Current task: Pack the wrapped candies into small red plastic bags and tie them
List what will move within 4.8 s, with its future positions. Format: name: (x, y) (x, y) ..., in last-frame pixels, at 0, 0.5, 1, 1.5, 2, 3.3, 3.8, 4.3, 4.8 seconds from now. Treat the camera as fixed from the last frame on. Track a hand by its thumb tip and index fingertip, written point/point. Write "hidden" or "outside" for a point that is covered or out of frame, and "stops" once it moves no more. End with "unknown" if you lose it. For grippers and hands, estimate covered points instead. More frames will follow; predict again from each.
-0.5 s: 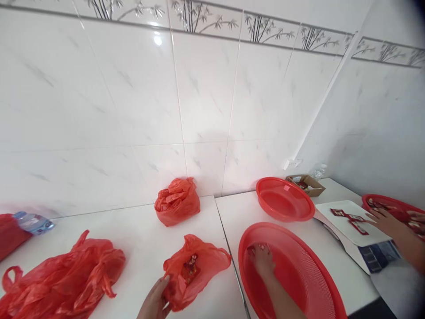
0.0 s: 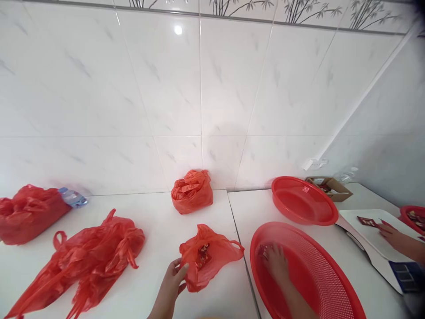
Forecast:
small red plastic bag: (206, 257) (206, 254) (203, 252) (199, 252) (186, 249) (189, 263) (186, 299) (194, 299) (195, 296)
handful of wrapped candies: (268, 251) (248, 253) (222, 255) (194, 251) hidden hidden hidden hidden hidden
left hand: (188, 259)/(184, 259) (189, 266)/(186, 262) (186, 258)/(186, 257) (180, 255)/(179, 253) (160, 243)/(156, 238) (149, 247)/(161, 236) (182, 265)/(190, 256) (194, 275)/(201, 270) (188, 268)/(199, 264)

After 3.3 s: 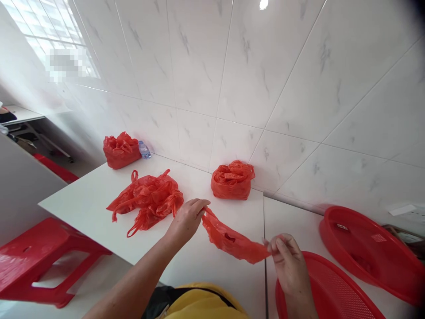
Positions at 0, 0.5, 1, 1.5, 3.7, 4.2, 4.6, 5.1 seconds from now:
small red plastic bag: (232, 241) (223, 268) (226, 272) (224, 270) (213, 252) (162, 188) (168, 192) (164, 196)
left hand: (201, 211)/(211, 206) (223, 239)/(231, 236) (228, 252)/(235, 253) (221, 244)/(230, 245) (205, 240)/(211, 238) (158, 182)/(154, 177) (170, 199)/(166, 192) (183, 208)/(185, 201)
right hand: (277, 238)/(278, 244) (225, 249)/(222, 242) (234, 231)/(233, 248) (232, 250)/(227, 250) unknown

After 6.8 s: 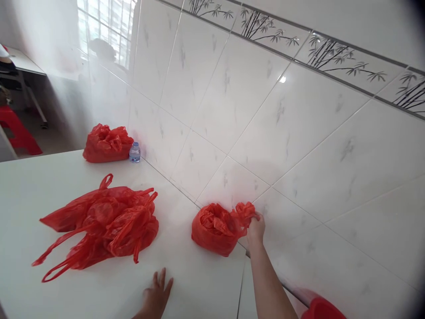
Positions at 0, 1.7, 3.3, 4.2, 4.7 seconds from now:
small red plastic bag: (244, 215) (205, 311) outside outside outside
left hand: (157, 296)/(171, 280) (175, 269)/(175, 268) (199, 272)/(194, 273) outside (210, 308)/(201, 285)
right hand: (251, 215)/(252, 211) outside outside unknown

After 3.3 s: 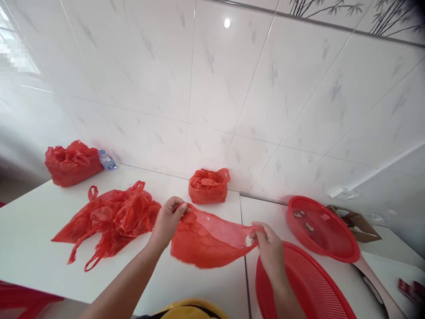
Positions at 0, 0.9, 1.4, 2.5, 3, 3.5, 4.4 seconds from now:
small red plastic bag: (209, 241) (216, 255) (216, 249) (212, 248) (193, 251) (199, 248) (218, 245)
round red plastic colander: (322, 229) (322, 229) (322, 229) (267, 215) (249, 243) (265, 263) (294, 292)
handful of red and white wrapped candies: (306, 223) (306, 223) (306, 223) (258, 211) (245, 234) (259, 245) (283, 277)
left hand: (185, 207)/(183, 210) (207, 228)/(201, 238) (206, 225)/(200, 220) (203, 224)/(199, 222) (184, 221)/(181, 218) (189, 217)/(187, 215) (211, 224)/(205, 215)

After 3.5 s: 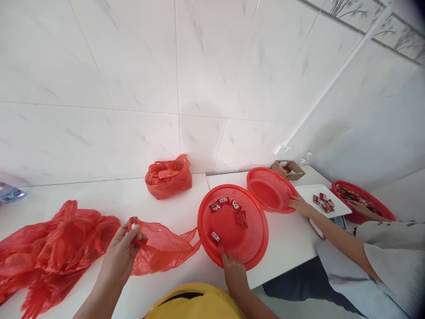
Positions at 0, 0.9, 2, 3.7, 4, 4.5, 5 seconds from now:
small red plastic bag: (161, 248) (182, 235) (178, 246) (170, 251) (170, 247) (161, 242) (158, 237)
round red plastic colander: (233, 227) (251, 235) stops
handful of red and white wrapped candies: (228, 214) (249, 230) (245, 220) (236, 229) (220, 240) (169, 240) (172, 236)
left hand: (140, 223)/(139, 221) (167, 220)/(162, 212) (163, 228)/(158, 221) (152, 235)/(155, 222) (152, 233)/(160, 223) (142, 241)/(152, 230) (132, 238)/(141, 225)
right hand: (230, 264)/(222, 256) (234, 252)/(233, 242) (252, 231)/(250, 224) (233, 225)/(237, 225) (218, 232)/(217, 226) (183, 228)/(180, 228) (178, 231)/(179, 209)

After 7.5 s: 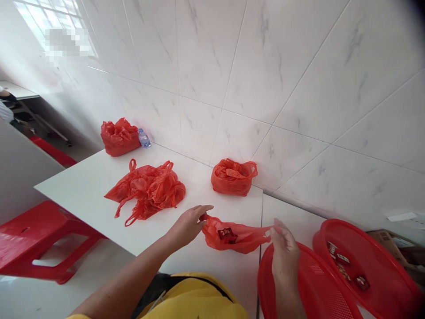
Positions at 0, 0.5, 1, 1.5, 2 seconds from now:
small red plastic bag: (232, 236) (227, 250) (223, 263) (222, 259) (223, 256)
left hand: (204, 222)/(214, 208) (221, 230)/(228, 233) (225, 247)/(232, 245) (221, 237)/(222, 239) (219, 242)/(221, 242)
right hand: (273, 228)/(272, 229) (234, 237)/(231, 226) (234, 226)/(230, 243) (228, 243)/(226, 234) (237, 234)/(232, 231)

